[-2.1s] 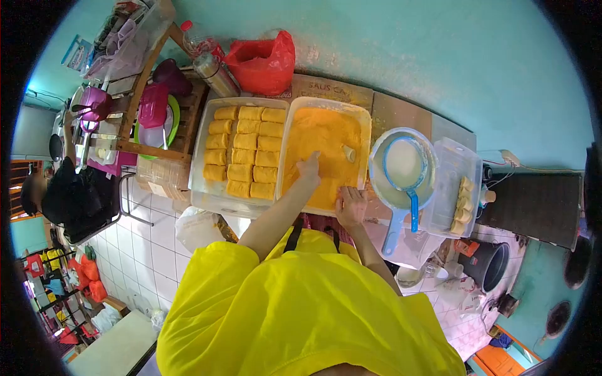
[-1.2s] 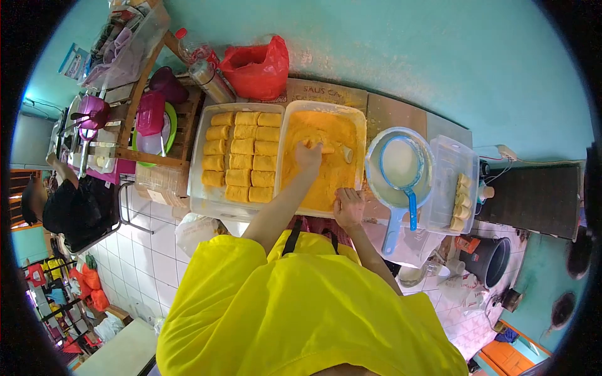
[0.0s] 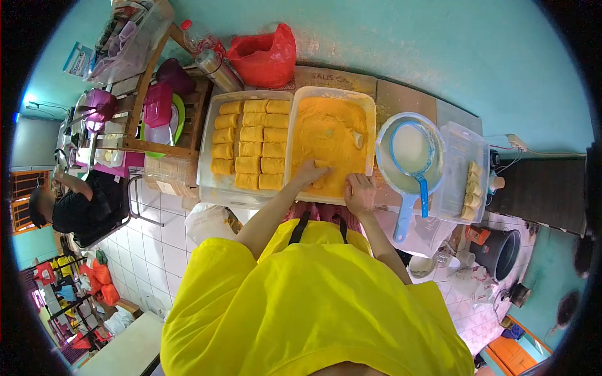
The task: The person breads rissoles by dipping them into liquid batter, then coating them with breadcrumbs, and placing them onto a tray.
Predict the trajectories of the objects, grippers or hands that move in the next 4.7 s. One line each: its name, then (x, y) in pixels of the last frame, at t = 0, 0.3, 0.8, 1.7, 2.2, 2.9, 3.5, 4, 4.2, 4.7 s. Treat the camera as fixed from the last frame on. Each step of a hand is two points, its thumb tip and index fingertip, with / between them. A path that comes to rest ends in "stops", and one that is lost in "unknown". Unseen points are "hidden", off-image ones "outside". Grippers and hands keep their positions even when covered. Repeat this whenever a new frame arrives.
breaded rissole: (318, 177) (314, 176) (322, 168) (223, 182) stops
breaded rissole: (328, 133) (328, 133) (328, 133) (328, 133) (328, 133) (323, 130) (321, 154) (329, 150) stops
left hand: (330, 170)/(324, 158) (322, 156)/(318, 146) (325, 179)/(322, 158) (219, 178)/(213, 174) (266, 151)/(266, 141) (337, 132)/(315, 115) (327, 132)/(323, 126) (329, 164)/(327, 145) (329, 162)/(330, 144) (327, 148)/(325, 131)

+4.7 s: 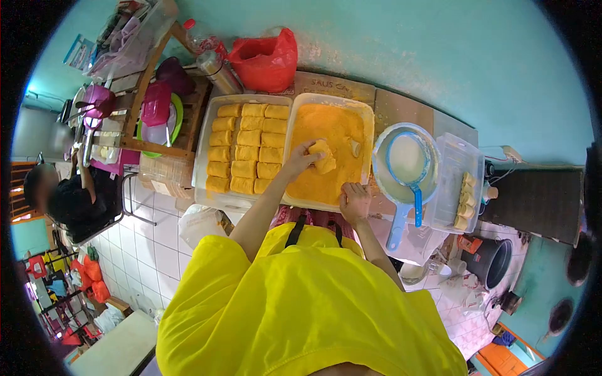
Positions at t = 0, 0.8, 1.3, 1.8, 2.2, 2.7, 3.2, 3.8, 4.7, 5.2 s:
breaded rissole: (323, 156) (218, 191) (214, 195) stops
breaded rissole: (355, 148) (355, 148) (355, 148) (347, 140) (328, 152) (321, 165) (320, 158) (314, 154) (238, 197) (237, 197)
left hand: (325, 156)/(323, 139) (212, 184)/(206, 181) (308, 163)/(305, 158) (351, 154)/(342, 134) (337, 161)/(330, 147) (333, 146)/(330, 144) (329, 159)/(319, 144) (317, 160)/(315, 145) (220, 188)/(218, 183) (265, 215)/(264, 209)

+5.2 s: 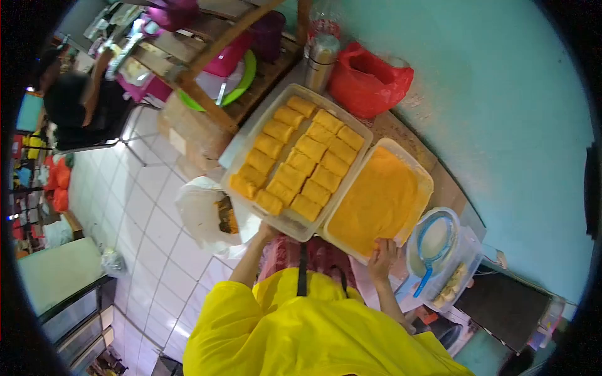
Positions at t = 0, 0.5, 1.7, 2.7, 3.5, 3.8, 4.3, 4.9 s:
pink plastic sieve: hidden hidden hidden (405, 174) (400, 185) (399, 192) (397, 205) (408, 197)
left hand: (278, 225)/(279, 218) (276, 213)/(275, 207) (268, 212)/(266, 205) (345, 246)/(340, 232) (380, 215)/(361, 187) (398, 232)/(393, 199) (383, 225)/(371, 196) (369, 186)/(370, 167)
right hand: (378, 249)/(378, 242) (393, 207)/(404, 193) (375, 212)/(384, 202) (375, 221)/(359, 218) (412, 217)/(418, 214) (420, 217)/(425, 212) (416, 228)/(421, 227) (426, 215)/(429, 217)

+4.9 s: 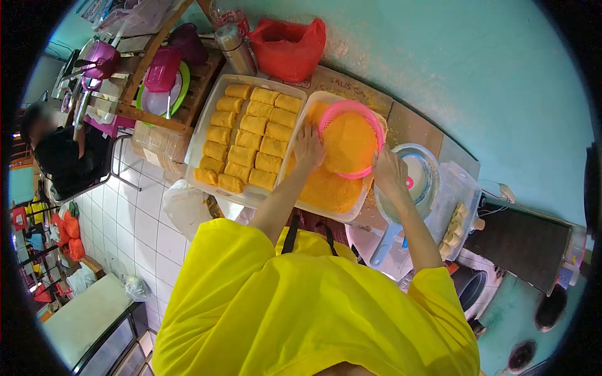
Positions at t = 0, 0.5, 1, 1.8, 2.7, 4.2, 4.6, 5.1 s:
pink plastic sieve: (351, 140) (342, 137) (347, 140) (348, 138) (348, 143) (319, 157) (322, 158) (320, 147)
pale uncoated rissole: (461, 209) (461, 209) (461, 209) (461, 209) (461, 209) hidden (464, 210) (444, 193)
left hand: (318, 143)/(313, 125) (346, 178)/(344, 163) (339, 169)/(344, 159) (328, 150)/(313, 131) (321, 168)/(313, 153) (292, 166)/(285, 158) (297, 168)/(293, 158) (289, 160)/(284, 149)
right hand: (377, 154)/(383, 156) (374, 146)/(380, 145) (378, 152)/(382, 151) (377, 150)/(383, 151) (376, 161)/(381, 162) (458, 209)/(466, 204) (462, 211)/(463, 204) (445, 199)/(450, 192)

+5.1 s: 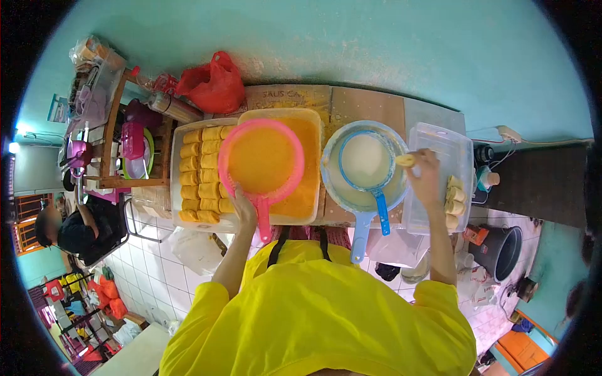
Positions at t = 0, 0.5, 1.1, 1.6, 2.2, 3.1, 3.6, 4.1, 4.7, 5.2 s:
pink plastic sieve: (262, 162) (262, 164) (262, 170) (262, 169) (254, 166) (269, 166) (260, 164) (254, 172) (257, 167) (256, 172)
pale uncoated rissole: (455, 192) (455, 192) hidden hidden (456, 185) (422, 181) (353, 169) hidden hidden hidden
pale uncoated rissole: hidden hidden hidden hidden hidden (457, 183) (457, 183) (456, 184) (362, 172) hidden
left hand: (234, 184)/(232, 175) (234, 184)/(235, 176) (232, 190)/(225, 187) (227, 187)/(225, 182) (229, 184)/(227, 178) (234, 175)/(227, 169) (229, 177)/(234, 171) (229, 195)/(228, 193) (224, 185)/(215, 180) (235, 187)/(229, 172)
right hand: (407, 168)/(410, 157) (405, 168)/(408, 155) (455, 199)/(458, 188) (443, 182)/(449, 172) (448, 192)/(450, 188) (419, 189)/(428, 180) (431, 170)/(435, 163) (458, 186)/(459, 179) (368, 178)/(370, 165) (373, 206)/(383, 206)

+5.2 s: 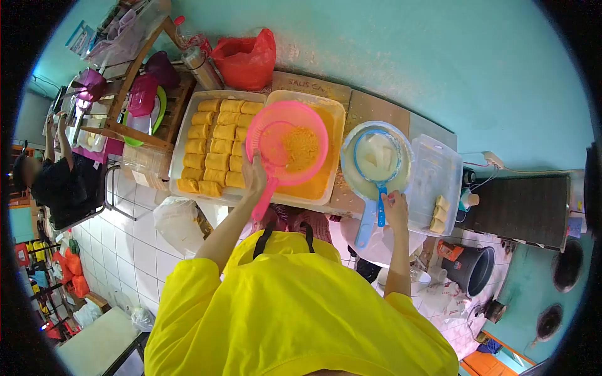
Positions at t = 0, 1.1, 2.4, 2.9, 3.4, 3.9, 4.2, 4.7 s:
pink plastic sieve: (287, 143) (297, 151) (305, 157) (292, 147) (293, 152) (294, 153) (294, 155) (272, 153)
small blue strainer: (378, 156) (377, 159) (380, 164) (385, 163) (381, 164) (377, 162) (377, 158) (349, 126)
left hand: (263, 153)/(257, 139) (263, 154)/(256, 142) (265, 161)/(266, 155) (265, 155)/(256, 142) (261, 154)/(255, 141) (263, 156)/(254, 143) (265, 158)/(256, 143) (241, 165)/(235, 155)
right hand: (382, 196)/(389, 198) (390, 198)/(397, 195) (395, 203)/(402, 204) (402, 204)/(407, 203) (395, 212)/(399, 200) (393, 209)/(397, 201) (393, 207)/(398, 199) (369, 188)/(369, 178)

